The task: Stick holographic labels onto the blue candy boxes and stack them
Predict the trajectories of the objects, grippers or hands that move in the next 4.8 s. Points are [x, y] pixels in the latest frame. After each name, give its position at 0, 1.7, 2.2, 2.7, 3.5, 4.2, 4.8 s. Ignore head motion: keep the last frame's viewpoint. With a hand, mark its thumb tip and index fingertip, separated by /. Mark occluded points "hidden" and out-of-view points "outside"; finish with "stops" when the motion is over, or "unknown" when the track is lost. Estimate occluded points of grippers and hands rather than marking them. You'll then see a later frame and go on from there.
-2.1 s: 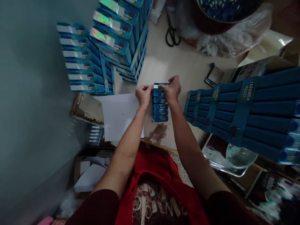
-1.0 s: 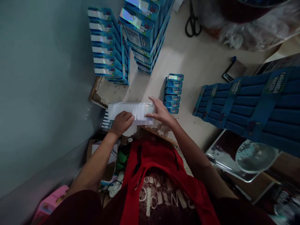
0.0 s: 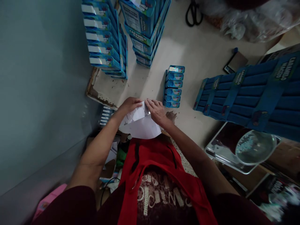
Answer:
white label backing sheet: [141, 122] [126, 102] stops
small holographic label: hidden [169, 101] [170, 77] [169, 76] [171, 78] [172, 76] [172, 76]
small holographic label: hidden hidden [178, 88] [177, 86] [181, 84] [175, 84] [172, 82]
left hand: [143, 105]/[142, 107] [171, 98]/[165, 100] [168, 75]/[164, 78] [167, 74]/[163, 77] [168, 75]/[162, 79] [171, 84]/[166, 88] [165, 83]/[162, 85]
right hand: [150, 108]/[144, 102] [171, 102]/[173, 105] [176, 76]/[177, 79] [175, 75]/[176, 78] [176, 73]/[184, 77] [177, 80]/[183, 80] [177, 82]/[181, 78]

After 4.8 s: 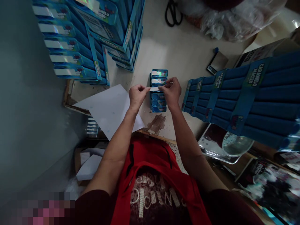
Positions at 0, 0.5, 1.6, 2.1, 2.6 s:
white label backing sheet: [108, 110] [108, 110] [61, 171] [52, 203] [78, 179]
small holographic label: [154, 89] [155, 88] [149, 93] [149, 93] hidden
left hand: [149, 88]/[147, 91] [156, 86]/[150, 92] [76, 178]/[70, 178] [92, 178]/[87, 182] [119, 124]/[123, 121]
right hand: [161, 86]/[165, 82] [160, 86]/[169, 84] [136, 130]/[141, 124] [139, 130]/[144, 127] [151, 137]/[153, 138]

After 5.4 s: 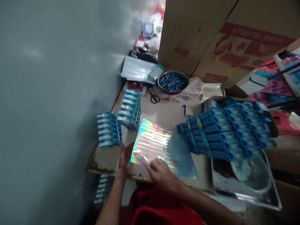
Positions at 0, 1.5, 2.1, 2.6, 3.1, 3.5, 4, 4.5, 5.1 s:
holographic label sheet: [162, 149] [163, 177] [166, 179] [166, 177] [166, 172] [165, 169] [166, 167] stops
left hand: [128, 143]/[137, 143] [164, 168]/[160, 166] [159, 163]/[159, 165] [156, 162]/[156, 166] [155, 159]/[154, 159] [155, 154]/[156, 154] [153, 153]/[154, 152] [153, 152]/[153, 152] [153, 149]/[150, 152]
right hand: [149, 166]/[141, 160] [167, 173]/[167, 169] [164, 165]/[165, 165] [160, 162]/[162, 164] [164, 154]/[164, 157] [159, 151]/[159, 154] [156, 151]/[158, 154] [158, 149]/[158, 153] [155, 147]/[154, 145]

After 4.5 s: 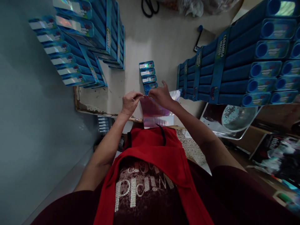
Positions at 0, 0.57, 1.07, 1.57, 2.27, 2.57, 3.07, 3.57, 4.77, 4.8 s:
holographic label sheet: [158, 111] [159, 112] [160, 113] [128, 112] [123, 110] stops
small holographic label: hidden hidden hidden hidden hidden hidden hidden [155, 95] [148, 94] [148, 94]
left hand: [143, 97]/[143, 97] [143, 93]/[140, 96] [140, 98]/[137, 101] unknown
right hand: [149, 93]/[150, 98] [146, 91]/[146, 89] [144, 108]/[138, 103] [140, 97]/[142, 99] [147, 81]/[151, 84] [153, 87]/[154, 89] [152, 84]/[152, 87] [152, 83]/[159, 84] [152, 92]/[157, 90] [153, 92]/[157, 90]

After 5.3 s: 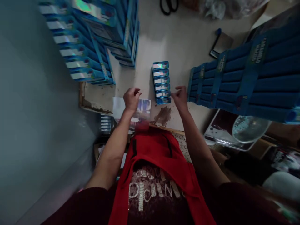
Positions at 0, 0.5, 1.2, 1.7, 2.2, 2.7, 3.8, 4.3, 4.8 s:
holographic label sheet: [133, 111] [131, 120] [132, 116] [134, 113] [137, 113] [132, 104] [137, 101] stops
small holographic label: hidden hidden hidden hidden hidden [140, 110] [159, 103] [160, 102] hidden
left hand: [141, 95]/[140, 92] [132, 105]/[129, 104] [112, 102]/[110, 102] [111, 102]/[110, 102] [114, 100]/[114, 100] [116, 96]/[109, 92] [155, 101]/[152, 104] [154, 97]/[151, 96] unknown
right hand: [170, 92]/[175, 89] [139, 110]/[134, 105] [120, 97]/[116, 92] [124, 112]/[124, 112] [122, 105]/[119, 100] [136, 114]/[139, 111] [163, 100]/[164, 102] [164, 100]/[170, 96] [170, 92]/[164, 93]

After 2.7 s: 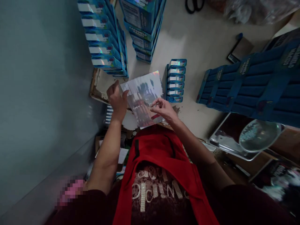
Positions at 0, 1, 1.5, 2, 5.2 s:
holographic label sheet: [143, 99] [149, 96] stops
six-pack of blue candy boxes: [176, 81] [176, 81] [176, 81] hidden [180, 18]
small holographic label: [154, 105] [171, 100] [171, 100] hidden hidden
left hand: [130, 88]/[123, 84] [169, 98]/[164, 101] [167, 94]/[163, 94] unknown
right hand: [149, 109]/[153, 106] [176, 99]/[176, 101] [176, 98]/[182, 95] [186, 90]/[177, 91] [186, 124]/[186, 127]

